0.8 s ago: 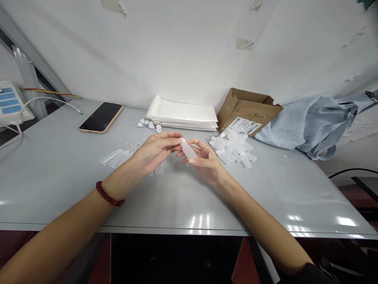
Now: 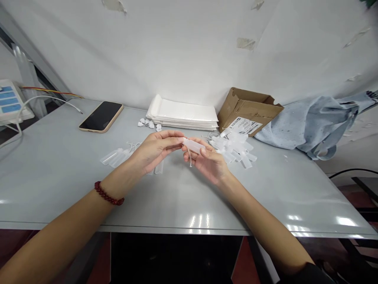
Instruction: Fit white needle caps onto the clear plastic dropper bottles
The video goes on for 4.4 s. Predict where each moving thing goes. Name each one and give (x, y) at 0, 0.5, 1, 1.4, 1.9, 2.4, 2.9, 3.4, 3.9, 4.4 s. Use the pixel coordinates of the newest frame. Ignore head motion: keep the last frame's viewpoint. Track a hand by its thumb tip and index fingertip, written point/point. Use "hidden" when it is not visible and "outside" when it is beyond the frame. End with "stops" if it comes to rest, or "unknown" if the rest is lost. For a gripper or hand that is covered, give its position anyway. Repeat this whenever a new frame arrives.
clear plastic dropper bottle: (194, 147) (189, 141) (190, 146) (189, 149) (191, 152) (191, 153) (184, 153) (189, 154) (186, 153) (190, 155)
left hand: (183, 139)/(185, 136) (181, 136)/(178, 135) (185, 139)/(182, 134) (186, 142)/(183, 135) (185, 142)/(184, 132) (184, 140)/(184, 138) (186, 138)/(181, 146) (187, 141)/(178, 150) (186, 143)/(176, 153) (188, 143)/(184, 150)
right hand: (199, 149)/(190, 142) (195, 140)/(190, 139) (195, 136)/(193, 157) (189, 142)/(185, 152) (191, 143)/(191, 161) (191, 143)/(190, 161) (182, 151)/(185, 166) (189, 144)/(192, 165) (181, 156)/(185, 162) (188, 146)/(188, 158)

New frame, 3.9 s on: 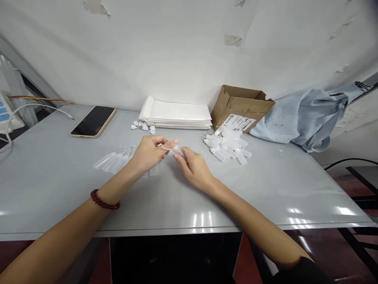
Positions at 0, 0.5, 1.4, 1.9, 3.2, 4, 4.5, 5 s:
clear plastic dropper bottle: (180, 153) (184, 155) (185, 160) (208, 138) hidden hidden hidden hidden
white needle cap: (174, 148) (177, 147) (176, 152) (206, 128) hidden hidden hidden hidden
clear plastic dropper bottle: (153, 169) (153, 169) (153, 169) (153, 169) (153, 169) (192, 151) (192, 159) (187, 160)
white needle cap: hidden hidden hidden hidden (152, 139) (178, 149) (185, 154) (184, 158)
left hand: (179, 143)/(169, 154) (181, 143)/(178, 150) (177, 151)/(180, 153) (148, 134)/(152, 130) (155, 139)/(151, 142) (182, 149)/(177, 151) (187, 152)/(185, 156) (187, 156)/(177, 164)
right hand: (175, 156)/(180, 162) (182, 146)/(181, 158) (180, 151)/(185, 166) (206, 129)/(202, 139) (148, 185)/(155, 155) (188, 152)/(187, 144) (185, 160)/(188, 157) (184, 163)/(185, 164)

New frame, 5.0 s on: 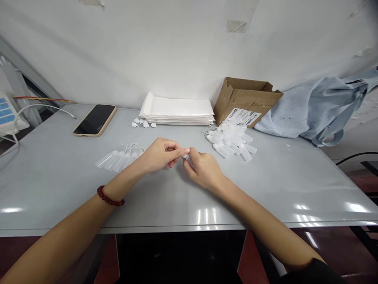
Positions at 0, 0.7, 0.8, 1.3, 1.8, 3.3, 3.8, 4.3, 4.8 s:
left hand: (189, 153)/(179, 161) (189, 156)/(186, 160) (188, 154)/(182, 163) (190, 159)/(187, 163) (188, 150)/(173, 162) (190, 157)/(188, 160) (180, 139)/(175, 146) (190, 156)/(186, 165) (188, 152)/(178, 164)
right hand: (186, 160)/(187, 161) (187, 165)/(190, 169) (186, 164)/(191, 169) (189, 168)/(192, 170) (185, 165)/(184, 165) (183, 161)/(191, 167) (188, 155)/(189, 155) (186, 160)/(189, 164) (188, 160)/(188, 161)

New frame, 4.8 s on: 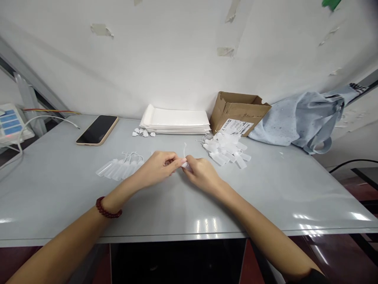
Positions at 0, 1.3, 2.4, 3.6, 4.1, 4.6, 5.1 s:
clear plastic dropper bottle: (188, 166) (199, 158) hidden hidden hidden hidden hidden
white needle cap: (184, 163) (193, 154) hidden hidden hidden hidden hidden
clear plastic dropper bottle: hidden hidden (146, 172) (187, 158) (189, 160) (187, 165) (187, 165)
white needle cap: hidden hidden hidden (169, 145) (179, 155) (183, 162) (182, 162)
left hand: (185, 160)/(176, 172) (179, 154)/(179, 153) (155, 138)/(157, 133) (174, 148)/(173, 144) (182, 155)/(182, 153) (185, 160)/(181, 167) (185, 160)/(180, 167)
right hand: (185, 167)/(186, 169) (190, 160)/(195, 162) (217, 142)/(225, 142) (181, 166)/(183, 149) (181, 161)/(184, 158) (181, 166)/(185, 164) (184, 165)/(182, 165)

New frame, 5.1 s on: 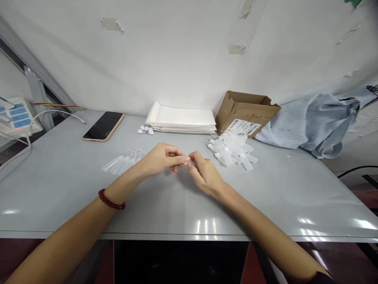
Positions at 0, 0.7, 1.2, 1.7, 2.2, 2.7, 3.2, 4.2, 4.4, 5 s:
clear plastic dropper bottle: (192, 164) (194, 164) (194, 163) (196, 164) (196, 166) (198, 165) (199, 162) (235, 134) (238, 137) hidden
white needle cap: (188, 162) (188, 162) (190, 162) (192, 162) (193, 166) (193, 164) (194, 163) (227, 131) (231, 134) hidden
left hand: (191, 159)/(186, 167) (191, 164)/(193, 163) (192, 160)/(184, 171) (193, 164)/(194, 164) (195, 164)/(188, 176) (194, 166)/(196, 166) (196, 164)/(193, 171) (166, 135)/(165, 139) (152, 133)/(153, 134) (150, 135)/(155, 133)
right hand: (189, 164)/(188, 164) (194, 162)/(193, 166) (192, 164)/(192, 164) (198, 158)/(196, 166) (198, 160)/(197, 169) (198, 157)/(197, 166) (203, 156)/(199, 154) (230, 132)/(234, 130) (232, 134)/(236, 133) (208, 144)/(206, 143)

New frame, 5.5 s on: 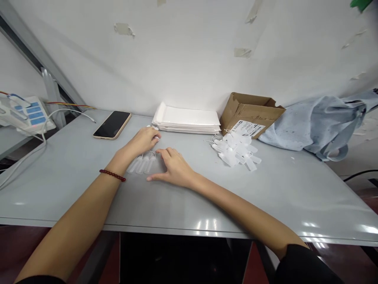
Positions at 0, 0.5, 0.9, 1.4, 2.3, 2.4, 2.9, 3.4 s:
clear plastic dropper bottle: (154, 166) (154, 166) (185, 160) (198, 151) (196, 153) (196, 153) (196, 156) (198, 162)
white needle cap: (158, 138) (158, 134) (170, 134) (189, 149) (190, 151) (190, 151) (190, 153) (190, 158)
left hand: (159, 138)/(161, 139) (160, 135)/(162, 134) (173, 138)/(170, 132) (193, 151)/(193, 147) (193, 151)/(190, 154) (192, 152)/(190, 154) (192, 154)/(192, 153) (191, 159)/(196, 158)
right hand: (146, 180)/(155, 154) (146, 176)/(153, 159) (186, 170)/(184, 151) (205, 168)/(195, 149) (199, 164)/(187, 152) (199, 164)/(187, 152) (198, 165)/(186, 154) (195, 158)/(198, 167)

